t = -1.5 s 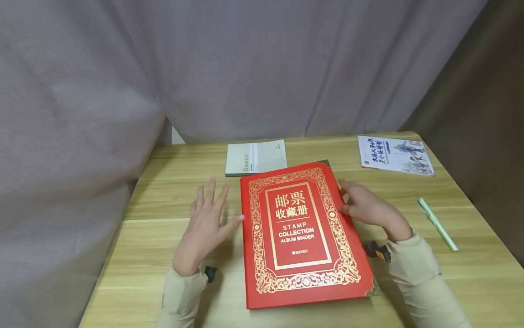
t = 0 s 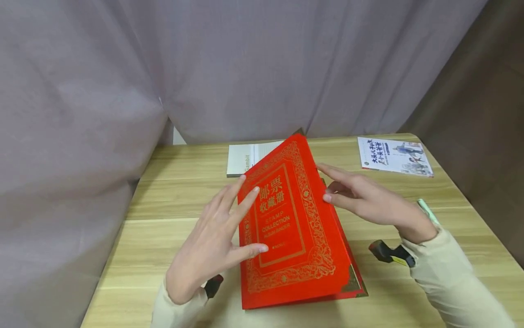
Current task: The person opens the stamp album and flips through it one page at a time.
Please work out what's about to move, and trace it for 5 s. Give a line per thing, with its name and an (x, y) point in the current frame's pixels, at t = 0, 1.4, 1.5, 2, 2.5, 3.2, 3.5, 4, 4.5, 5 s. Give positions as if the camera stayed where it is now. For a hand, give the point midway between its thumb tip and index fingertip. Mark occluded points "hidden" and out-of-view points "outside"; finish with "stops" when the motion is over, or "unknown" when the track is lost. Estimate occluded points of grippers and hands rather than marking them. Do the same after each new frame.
red stamp album binder: (288, 226) (277, 235) (277, 236) (274, 236) (268, 238) (264, 235) (261, 235) (256, 237) (252, 238) (250, 238)
left hand: (272, 218) (292, 275) (289, 276) (265, 269) (245, 282) (222, 282) (210, 276) (175, 276) (152, 270) (138, 268)
right hand: (326, 182) (280, 187) (284, 185) (304, 181) (315, 191) (318, 199) stops

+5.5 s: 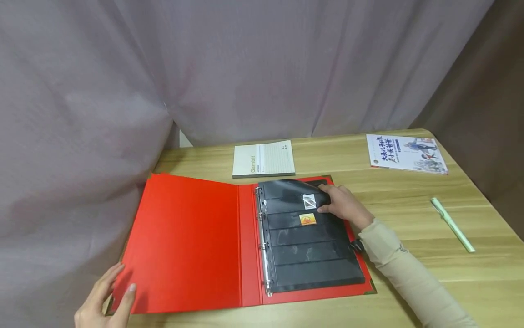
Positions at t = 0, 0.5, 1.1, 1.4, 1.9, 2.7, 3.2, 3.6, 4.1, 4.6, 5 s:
left hand: (141, 272) (152, 275) (161, 277) (175, 262) (209, 249) unknown
right hand: (326, 198) (328, 194) (329, 190) (334, 192) (342, 193) (342, 200) (333, 191) (321, 188) (306, 185) (301, 180) (292, 179)

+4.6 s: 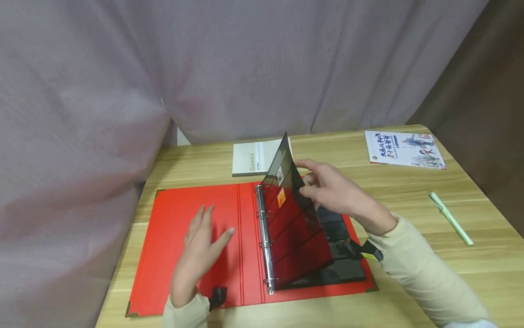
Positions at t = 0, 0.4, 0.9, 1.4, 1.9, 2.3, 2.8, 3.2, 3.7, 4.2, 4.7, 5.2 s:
left hand: (233, 216) (247, 201) (267, 188) (270, 193) (251, 201) (238, 208) (226, 211) (214, 217) (205, 221) (198, 226) (191, 235) (189, 242)
right hand: (304, 176) (295, 176) (273, 180) (263, 182) (291, 183) (309, 179) (316, 184) (321, 186) (323, 193) (325, 198) stops

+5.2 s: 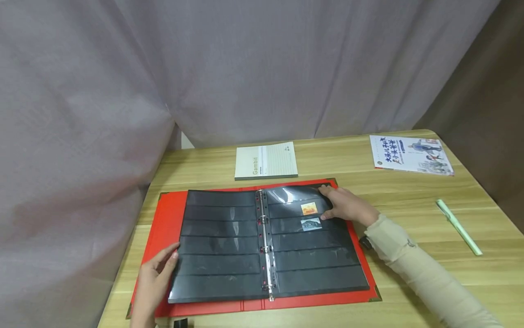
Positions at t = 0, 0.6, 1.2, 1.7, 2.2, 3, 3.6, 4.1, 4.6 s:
left hand: (189, 246) (201, 252) (203, 257) (202, 257) (205, 254) (224, 243) (237, 233) (262, 222) (284, 214)
right hand: (327, 202) (325, 196) (330, 188) (332, 185) (340, 185) (343, 190) (332, 172) (315, 163) (297, 160)

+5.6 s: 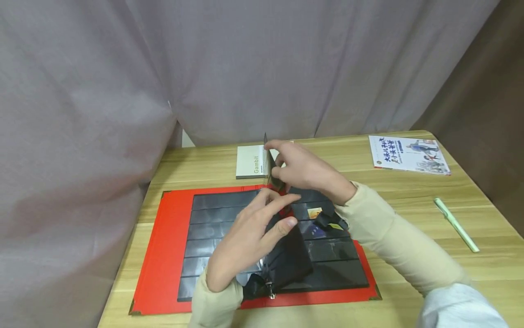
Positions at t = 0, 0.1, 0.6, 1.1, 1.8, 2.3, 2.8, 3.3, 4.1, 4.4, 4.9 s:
red stamp album binder: (269, 255) (268, 255) (262, 244) (263, 240) stops
left hand: (306, 210) (301, 211) (276, 210) (256, 209) (228, 209) (210, 222) (197, 231) (191, 239) (194, 248) (196, 249) (199, 247)
right hand: (278, 159) (273, 160) (272, 159) (300, 164) (324, 187) (330, 195) (333, 201) stops

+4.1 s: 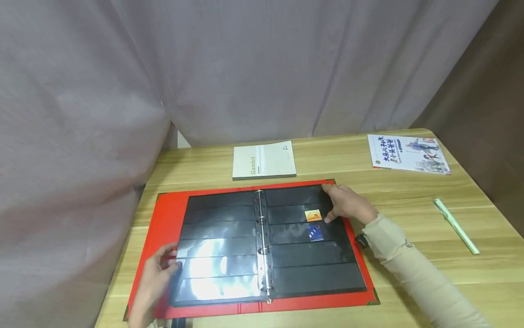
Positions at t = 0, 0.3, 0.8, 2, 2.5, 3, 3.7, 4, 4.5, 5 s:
left hand: (189, 252) (191, 253) (195, 251) (198, 249) (214, 236) (232, 217) (269, 192) (281, 184) (274, 184) (253, 189)
right hand: (331, 202) (331, 202) (330, 205) (344, 185) (335, 180) (327, 173) (302, 165) (285, 164) (264, 161) (272, 154)

